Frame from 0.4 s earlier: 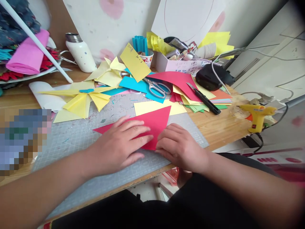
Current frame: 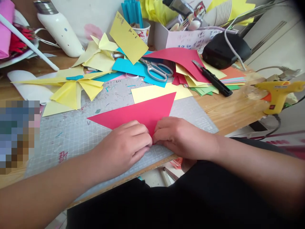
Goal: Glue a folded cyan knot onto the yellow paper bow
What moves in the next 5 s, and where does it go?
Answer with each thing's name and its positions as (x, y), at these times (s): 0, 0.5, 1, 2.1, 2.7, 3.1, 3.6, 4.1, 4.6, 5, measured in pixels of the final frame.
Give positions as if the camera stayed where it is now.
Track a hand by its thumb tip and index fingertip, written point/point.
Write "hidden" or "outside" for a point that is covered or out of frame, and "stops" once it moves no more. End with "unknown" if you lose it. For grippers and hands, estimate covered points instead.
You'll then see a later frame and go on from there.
left hand: (149, 144)/(147, 150) (144, 146)/(159, 147) (146, 147)/(156, 147) (148, 150)/(152, 150) (145, 148)/(153, 150) (144, 147)/(155, 147) (141, 148)/(152, 146) (143, 147)/(152, 148) (141, 145)/(153, 147) (140, 145)/(151, 147)
right hand: (157, 140)/(156, 147) (158, 138)/(156, 145) (165, 137)/(160, 146) (168, 146)/(160, 145) (167, 142)/(158, 145) (165, 142)/(159, 146) (167, 146)/(165, 150) (166, 148)/(163, 149) (167, 147)/(160, 148) (165, 150)/(160, 149)

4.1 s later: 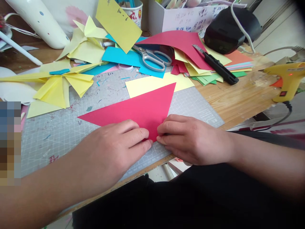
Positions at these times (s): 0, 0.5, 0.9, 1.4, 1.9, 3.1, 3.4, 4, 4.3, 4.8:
red paper triangle: (140, 110) (139, 110) (139, 110) (139, 110) (138, 111) hidden (114, 78) (135, 116) (136, 116) (139, 117)
left hand: (141, 147)/(152, 146) (139, 145)/(152, 145) (137, 145)/(150, 146) (136, 145)/(151, 145) (128, 137)/(136, 146) unknown
right hand: (167, 146)/(164, 147) (167, 145)/(160, 146) (165, 147)/(161, 146) (170, 145)/(165, 146) (160, 144)/(156, 140) unknown

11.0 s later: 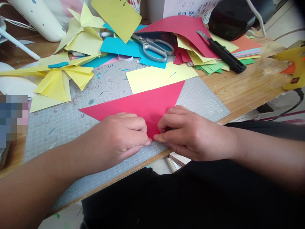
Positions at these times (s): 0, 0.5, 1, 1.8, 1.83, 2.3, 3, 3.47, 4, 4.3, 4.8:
red paper triangle: (142, 107) (142, 107) (142, 107) (142, 107) (142, 107) (142, 108) (142, 111) (143, 109) hidden hidden (138, 102)
left hand: (146, 141)/(146, 147) (146, 141)/(143, 150) (146, 143)/(143, 151) (137, 141)/(146, 149) (137, 141)/(146, 149) (141, 146)/(144, 153) (120, 144)/(120, 161) (115, 117)/(123, 119) unknown
right hand: (165, 143)/(159, 143) (165, 144)/(158, 141) (171, 140)/(156, 141) (165, 145)/(155, 143) (165, 145)/(155, 142) (168, 145)/(158, 142) (170, 141)/(170, 144) (159, 141)/(157, 144) unknown

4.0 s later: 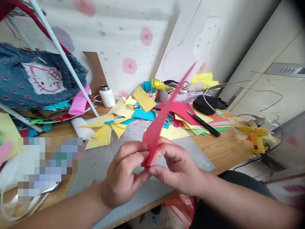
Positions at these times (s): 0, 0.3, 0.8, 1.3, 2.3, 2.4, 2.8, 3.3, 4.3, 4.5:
red paper triangle: (158, 124) (151, 132) (153, 152) stops
left hand: (151, 168)/(151, 157) (141, 152)/(149, 152) (154, 173)/(151, 177) (155, 172)/(152, 178) (153, 176)/(154, 181) (153, 176)/(154, 180) (152, 177)/(153, 180) (152, 175)/(152, 181) (153, 176)/(153, 184) (153, 176)/(152, 184)
right hand: (151, 171)/(153, 168) (154, 164)/(153, 163) (159, 169)/(160, 174) (162, 172)/(158, 177) (161, 176)/(157, 178) (161, 176)/(158, 179) (161, 175)/(160, 179) (160, 175)/(160, 180) (163, 174)/(159, 181) (165, 174)/(157, 179)

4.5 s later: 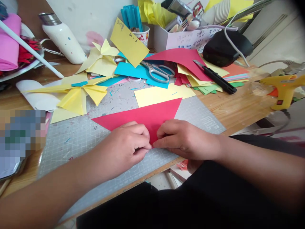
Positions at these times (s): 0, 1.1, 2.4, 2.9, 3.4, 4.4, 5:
red paper triangle: (145, 118) (146, 118) (146, 119) (150, 123) (149, 123) (143, 123) (101, 46)
left hand: (147, 147)/(147, 155) (143, 145)/(150, 153) (143, 151)/(149, 156) (147, 159)/(145, 159) (144, 157)/(147, 156) (110, 116)/(123, 123) (118, 132)/(107, 117)
right hand: (162, 144)/(153, 149) (166, 143)/(155, 152) (165, 154)/(155, 150) (166, 159)/(155, 155) unknown

